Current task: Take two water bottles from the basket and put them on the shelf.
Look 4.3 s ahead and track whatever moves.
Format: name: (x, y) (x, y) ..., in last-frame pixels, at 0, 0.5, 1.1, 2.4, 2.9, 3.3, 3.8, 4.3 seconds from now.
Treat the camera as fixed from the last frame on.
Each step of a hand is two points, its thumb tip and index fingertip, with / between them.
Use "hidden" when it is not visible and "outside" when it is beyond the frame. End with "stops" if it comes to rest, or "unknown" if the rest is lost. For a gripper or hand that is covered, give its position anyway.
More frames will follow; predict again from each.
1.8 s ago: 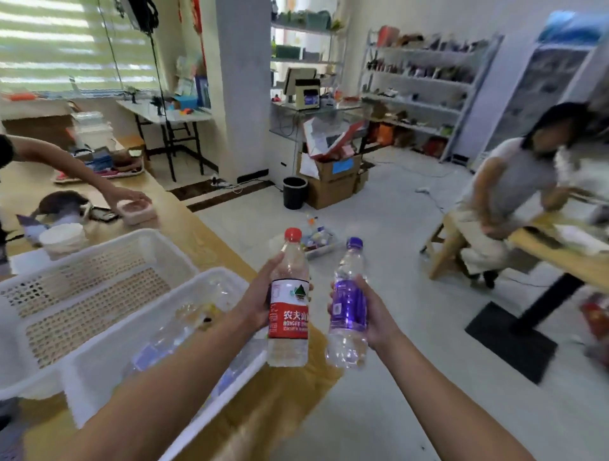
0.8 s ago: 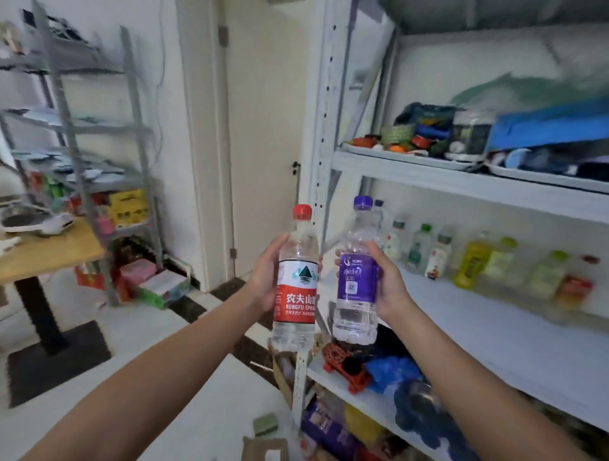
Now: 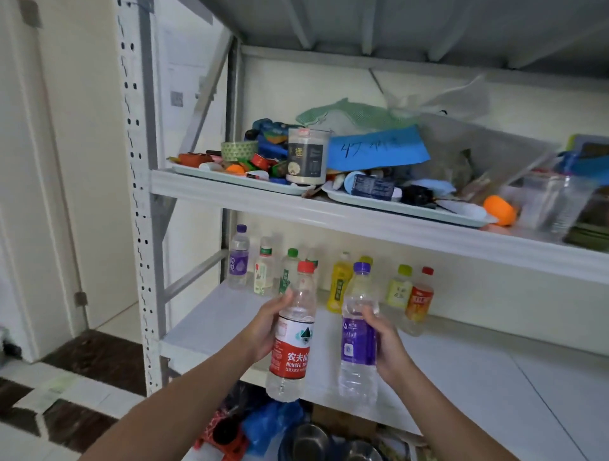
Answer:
red-capped water bottle with red and white label: (293, 336) (288, 314) (285, 315) (330, 325) (410, 340) (468, 333) (465, 310) (466, 309)
purple-capped water bottle with purple label: (359, 337) (334, 321) (332, 324) (390, 340) (467, 353) (496, 340) (487, 317) (485, 310)
left hand: (301, 292)/(313, 303) (297, 289)/(305, 289) (289, 300)/(300, 297) (330, 351)/(323, 328) (407, 369)/(400, 343) (471, 359)/(458, 336) (463, 334)/(454, 317) (467, 341)/(443, 310)
right hand: (359, 311)/(351, 309) (331, 314)/(336, 301) (332, 325)/(338, 310) (373, 363)/(388, 352) (466, 392)/(470, 370) (492, 374)/(498, 355) (489, 346)/(492, 331) (484, 334)/(492, 320)

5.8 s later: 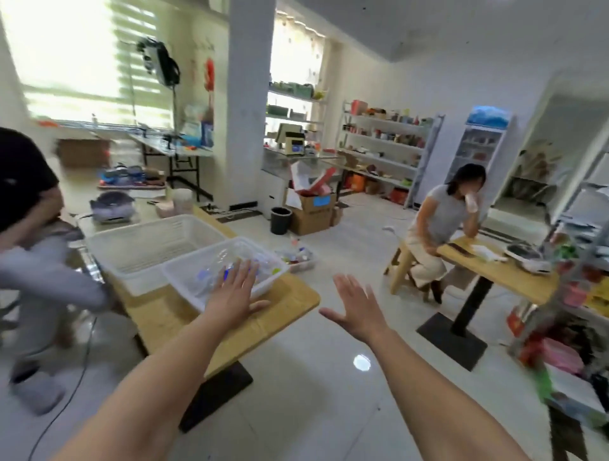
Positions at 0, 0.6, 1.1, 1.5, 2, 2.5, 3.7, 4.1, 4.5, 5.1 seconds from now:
clear water bottle with green cap: hidden (207, 276) (207, 276) (207, 276) (205, 279) (182, 276) (179, 277) (190, 269) (208, 245) (330, 269)
blue drink bottle with blue cap: hidden (235, 272) (235, 272) (235, 272) (231, 272) (232, 262) (229, 258) (227, 251) (251, 231) (373, 272)
left hand: (269, 297)/(253, 258) (176, 282)/(154, 255) (209, 273)/(191, 252) (199, 281)/(187, 274) (203, 290)/(190, 281) (170, 255)/(186, 248) (200, 277)/(187, 272) (204, 270)/(193, 266) (219, 247)/(215, 241) (320, 278)/(329, 270)
right hand: (320, 306)/(335, 273) (231, 270)/(240, 243) (238, 264)/(239, 243) (243, 274)/(227, 258) (239, 275)/(225, 261) (238, 273)/(228, 258) (224, 265)/(227, 258) (226, 264)/(224, 260) (249, 243)/(247, 241) (364, 286)/(366, 282)

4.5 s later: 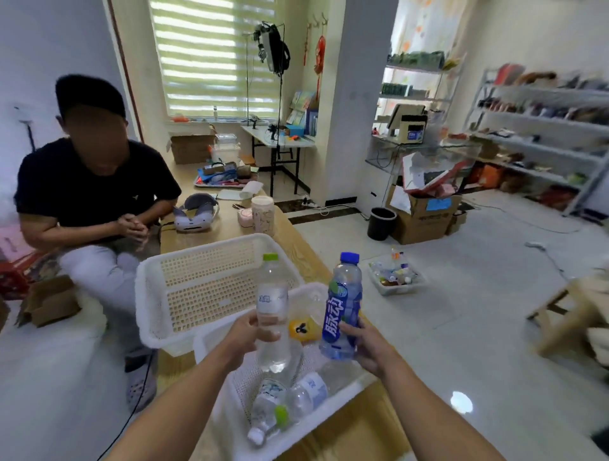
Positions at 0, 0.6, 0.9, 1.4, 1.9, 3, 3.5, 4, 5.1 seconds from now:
clear water bottle with green cap: (272, 314) outside hidden hidden hidden hidden hidden hidden hidden
blue drink bottle with blue cap: (342, 307) outside hidden hidden hidden hidden hidden hidden hidden
left hand: (281, 339)/(281, 316) outside unknown
right hand: (335, 329)/(334, 315) outside unknown

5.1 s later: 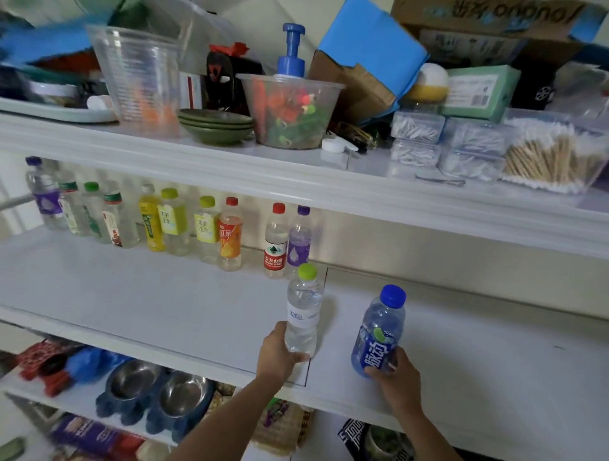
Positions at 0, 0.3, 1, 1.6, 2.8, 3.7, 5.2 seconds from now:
clear water bottle with green cap: (304, 313) (311, 300) (324, 264) (333, 253) (341, 254) (341, 254) hidden
blue drink bottle with blue cap: (379, 333) (376, 325) (371, 281) (366, 268) (361, 270) (361, 270) hidden
left hand: (310, 358)/(295, 334) (318, 342)/(305, 320) (331, 299)/(318, 278) (338, 285)/(325, 267) (325, 288)/(311, 251) outside unknown
right hand: (365, 372)/(379, 353) (364, 360)/(376, 343) (365, 316)/(372, 296) (363, 299)/(370, 281) (359, 296)/(381, 264) (12, 420)/(65, 318) unknown

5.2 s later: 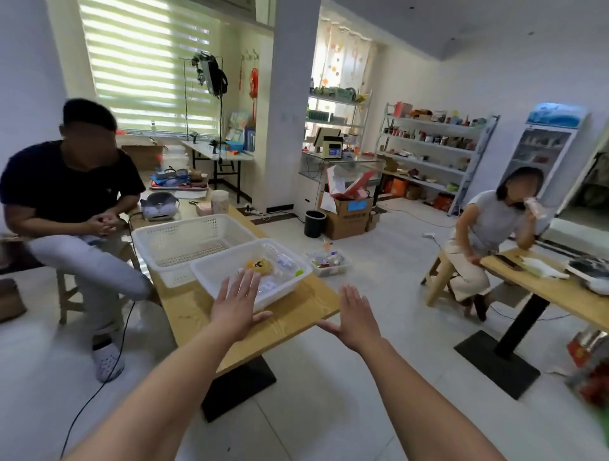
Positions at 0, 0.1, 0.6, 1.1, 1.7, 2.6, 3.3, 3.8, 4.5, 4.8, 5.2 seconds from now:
clear water bottle with white cap: hidden (249, 290) (249, 290) (249, 290) (249, 290) (245, 271) (233, 266) (230, 269) (232, 269) (232, 257) (256, 231)
clear water bottle with green cap: (284, 262) (284, 262) (284, 262) (284, 262) (284, 262) (278, 262) (269, 250) (253, 265) (247, 277) (256, 263) (295, 239)
left hand: (271, 307)/(256, 269) (264, 303)/(249, 268) (240, 269)/(227, 245) (241, 264)/(228, 245) (250, 278)/(232, 267) (242, 280)/(232, 273) (224, 279)/(222, 258) (238, 272)/(219, 275) (239, 273)/(231, 272) (240, 263)/(232, 260) (260, 236)/(259, 232)
right hand: (315, 318)/(343, 282) (307, 307)/(333, 273) (267, 262)/(286, 237) (258, 258)/(270, 237) (257, 269)/(262, 248) (268, 261)/(278, 246) (266, 244)/(267, 253) (266, 261)/(269, 257) (258, 275)/(256, 267) (262, 265)/(264, 264) (288, 237)/(289, 242)

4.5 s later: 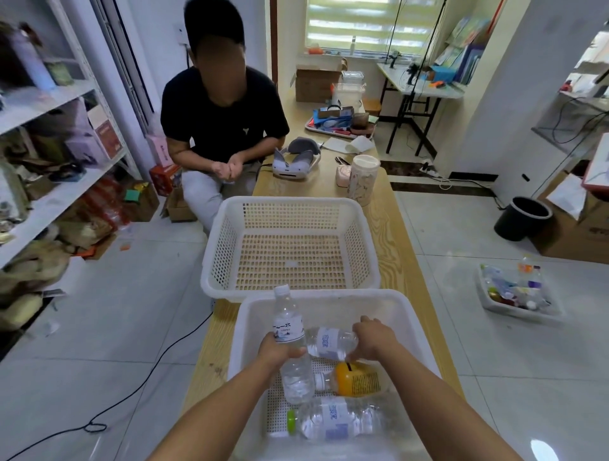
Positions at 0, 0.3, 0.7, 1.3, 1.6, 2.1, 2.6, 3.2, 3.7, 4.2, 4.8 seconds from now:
clear water bottle with white cap: (292, 345) (297, 331) (343, 330) hidden hidden hidden hidden hidden hidden hidden hidden
clear water bottle with green cap: (332, 343) (348, 340) (428, 421) hidden hidden hidden hidden hidden hidden hidden hidden
left hand: (305, 354)/(299, 338) (309, 344)/(303, 324) (352, 339)/(356, 322) unknown
right hand: (345, 358)/(354, 333) (353, 356)/(362, 352) (415, 397)/(412, 402) unknown

